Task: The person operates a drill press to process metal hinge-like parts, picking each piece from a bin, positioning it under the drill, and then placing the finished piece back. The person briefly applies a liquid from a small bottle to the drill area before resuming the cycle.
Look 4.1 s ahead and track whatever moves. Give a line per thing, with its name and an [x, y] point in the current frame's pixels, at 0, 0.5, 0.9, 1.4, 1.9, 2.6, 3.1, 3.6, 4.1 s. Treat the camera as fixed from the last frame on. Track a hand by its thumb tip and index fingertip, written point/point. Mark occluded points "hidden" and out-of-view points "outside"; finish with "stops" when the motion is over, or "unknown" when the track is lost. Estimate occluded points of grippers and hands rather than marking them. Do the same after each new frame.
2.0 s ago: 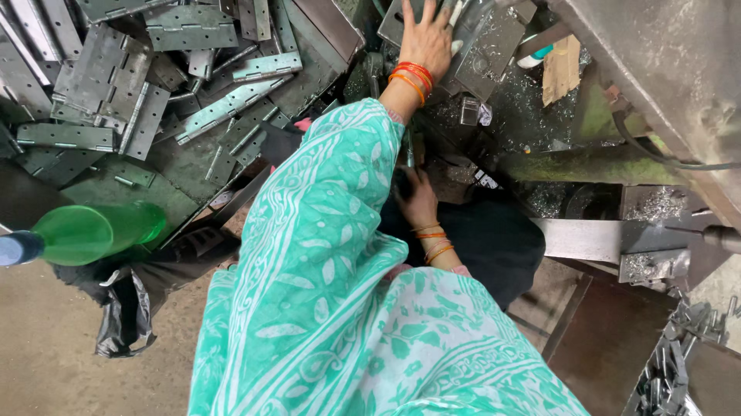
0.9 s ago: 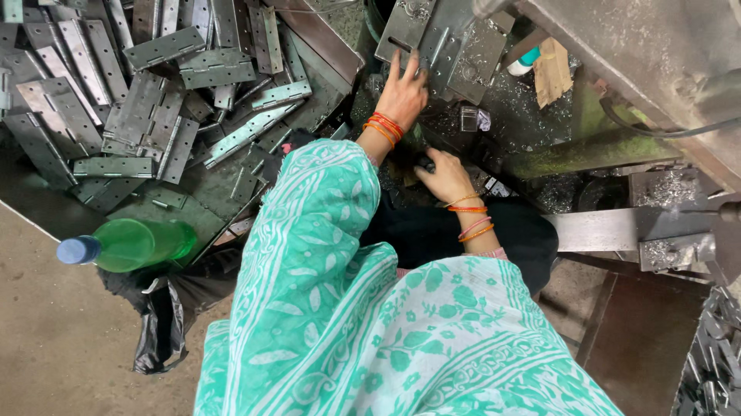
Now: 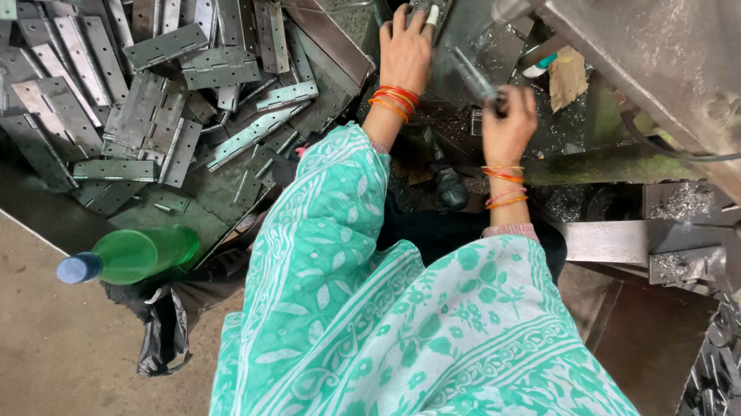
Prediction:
metal crank lever with black knob: [452, 191] [452, 191] [415, 197] [417, 198] [433, 176] [429, 177] [428, 184] [422, 195] [448, 162]
steel hinge: [475, 77] [453, 52] [455, 50] [462, 34] [466, 29] [467, 30] [467, 34] [467, 34] hidden
left hand: [424, 45]/[427, 19] [437, 100]/[435, 75] [432, 93]/[433, 76] [441, 68]/[440, 61] [451, 56]/[454, 44] [452, 64]/[449, 56] [453, 76]/[452, 54] [457, 61]/[452, 53] [355, 68]/[345, 63]
right hand: [489, 102]/[499, 93] [440, 157]/[449, 127] [409, 203]/[417, 178] [413, 201]/[419, 176] [427, 186]/[435, 165] [426, 188]/[433, 166] [421, 195]/[427, 170] [414, 200]/[420, 179] [443, 168]/[446, 150]

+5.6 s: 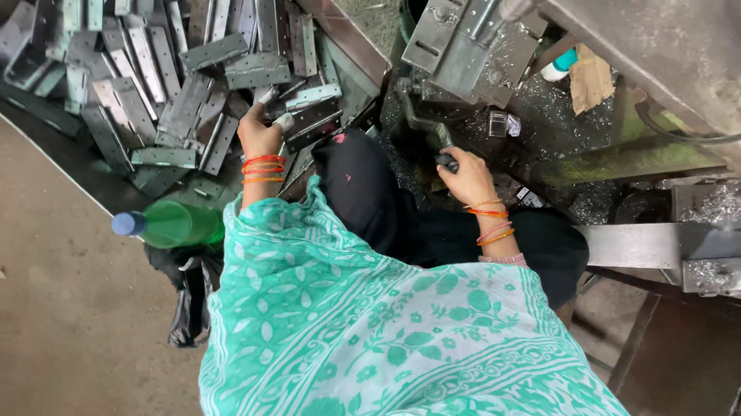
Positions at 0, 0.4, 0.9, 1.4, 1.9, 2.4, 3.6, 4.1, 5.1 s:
metal crank lever with black knob: [447, 163] [436, 161] [439, 165] [432, 198] [442, 186] [454, 173] [445, 188] [439, 198] [448, 166]
steel hinge: [308, 122] [418, 65] [461, 58] [472, 56] [481, 38] [485, 36] [486, 43] [491, 32] [465, 64]
left hand: [285, 117]/[262, 98] [390, 55]/[390, 21] [438, 97]/[442, 72] [454, 99]/[455, 71] [461, 75]/[465, 52] [465, 73]/[466, 60] [482, 58]/[475, 51] [482, 58]/[474, 48] [448, 98]/[451, 75]
right hand: [439, 167]/[444, 152] [429, 169]/[434, 153] [432, 174]/[441, 154] [423, 204]/[429, 184] [437, 198]/[444, 174] [448, 181]/[457, 159] [442, 198]/[448, 176] [430, 202]/[437, 182] [441, 173]/[452, 154]

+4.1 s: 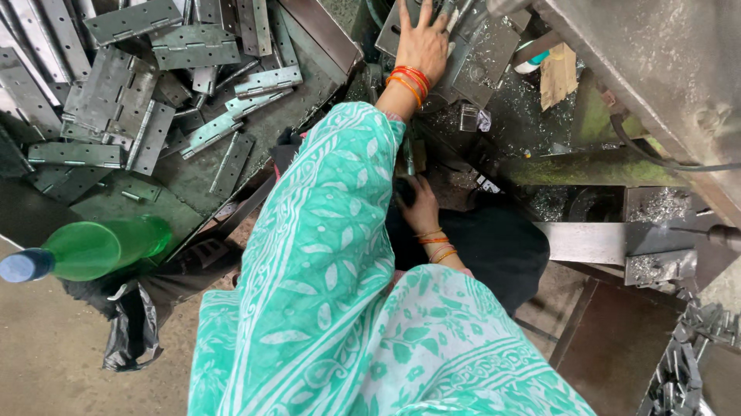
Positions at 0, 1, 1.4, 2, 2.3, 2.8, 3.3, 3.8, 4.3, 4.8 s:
metal crank lever with black knob: [404, 191] [414, 159] [430, 160] [435, 188] [435, 188] [419, 176] [426, 165] [400, 192] [416, 169] [421, 167]
steel hinge: [461, 16] [437, 55] [447, 80] [491, 60] [443, 57] [441, 50] [446, 43] [449, 38] [451, 24] [456, 21]
left hand: [450, 42]/[441, 30] [416, 87]/[419, 61] [427, 79]/[434, 60] [455, 47]/[448, 20] [423, 80]/[426, 48] [417, 92]/[420, 68] [422, 88]/[425, 61] [433, 82]/[430, 57] [433, 62]/[433, 47] [434, 57]/[433, 48]
right hand: [395, 195]/[403, 174] [407, 166]/[418, 145] [420, 159]/[428, 139] [503, 94]/[515, 94] [432, 114]/[437, 97] [412, 181]/[422, 149] [413, 173]/[425, 145] [396, 196]/[405, 172] [410, 179]/[422, 155] [413, 178]/[423, 154]

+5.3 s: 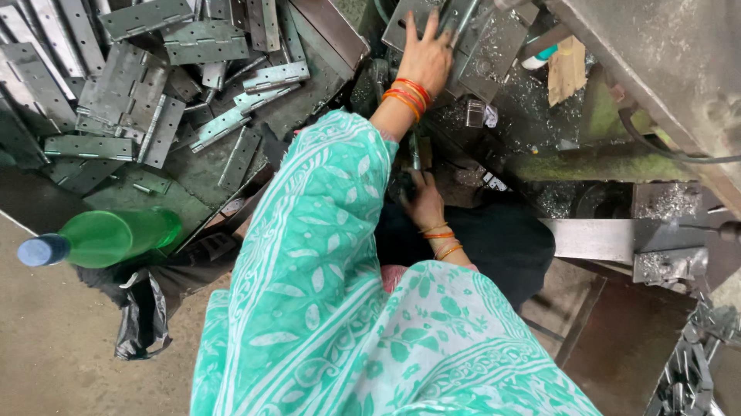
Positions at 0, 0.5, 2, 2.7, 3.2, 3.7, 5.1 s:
metal crank lever with black knob: [406, 186] [419, 177] [454, 145] [430, 149] [427, 155] stops
steel hinge: [464, 22] [471, 7] [470, 2] [470, 2] hidden hidden hidden
steel hinge: [239, 158] [239, 158] [257, 148] [366, 50] [446, 41] [452, 38] [465, 19]
left hand: [443, 59]/[448, 44] [460, 40]/[457, 14] [244, 150]/[235, 133] [337, 48]/outside [431, 98]/[421, 71] [427, 83]/[428, 69] [449, 46]/[450, 39]
right hand: [403, 195]/[410, 171] [412, 186]/[420, 162] [444, 145]/[448, 128] [421, 152]/[427, 133] [419, 163]/[429, 140] [421, 169]/[431, 144] [427, 169]/[434, 148]

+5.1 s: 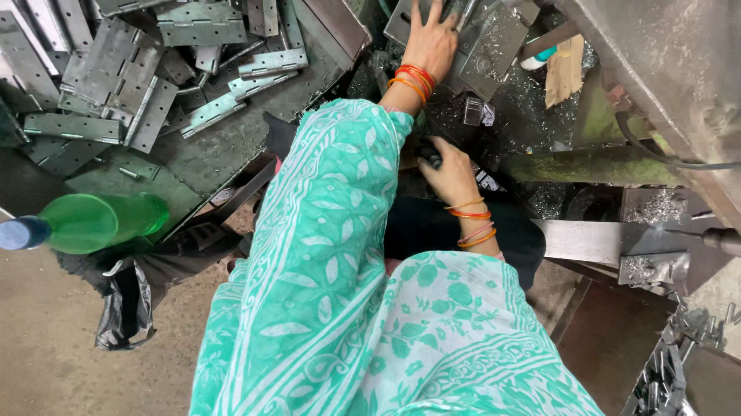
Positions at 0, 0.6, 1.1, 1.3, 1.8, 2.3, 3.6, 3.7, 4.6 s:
metal crank lever with black knob: [427, 153] [424, 158] [403, 183] [416, 171] [404, 182] [419, 155] [423, 176] stops
steel hinge: [467, 15] [462, 19] [463, 28] [467, 14] [473, 7] outside [440, 46] [441, 52] [430, 42]
left hand: [449, 42]/[450, 35] [449, 47]/[450, 33] [449, 55]/[456, 33] [450, 51]/[452, 24] [456, 36]/[448, 26] [442, 52]/[435, 37] [399, 38]/[399, 30] [404, 39]/[410, 30] [399, 49]/[408, 25]
right hand: [422, 165]/[430, 144] [417, 165]/[426, 141] [396, 189]/[405, 165] [410, 179]/[421, 150] [394, 188]/[401, 170] [409, 161]/[421, 140] [445, 78]/[470, 74] [455, 83]/[480, 77] [403, 115]/[395, 103]

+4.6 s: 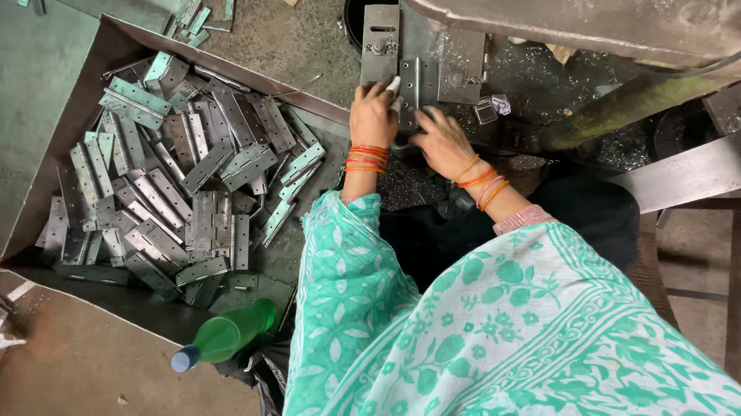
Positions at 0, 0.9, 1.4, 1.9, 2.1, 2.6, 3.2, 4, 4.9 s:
metal crank lever with black knob: [456, 205] [440, 201] [440, 203] [445, 187] [445, 206] [449, 184] [459, 189] [467, 168] [461, 174]
steel hinge: [418, 83] [416, 68] [418, 53] [425, 42] [429, 39] [429, 34] [428, 36] [429, 26] [429, 26]
left hand: [398, 101]/[396, 81] [417, 111]/[408, 83] [417, 90]/[407, 77] [426, 78]/[420, 73] [427, 75]/[423, 68] [432, 72]/[421, 58] [433, 87]/[423, 75] [318, 204]/[303, 189] [321, 222]/[308, 202]
right hand: [427, 149]/[416, 143] [437, 214]/[435, 185] [435, 215]/[434, 188] [446, 200]/[448, 175] [440, 214]/[440, 190] [452, 195]/[453, 170] [461, 196]/[460, 170] [473, 157]/[472, 141] [462, 164]/[460, 147]

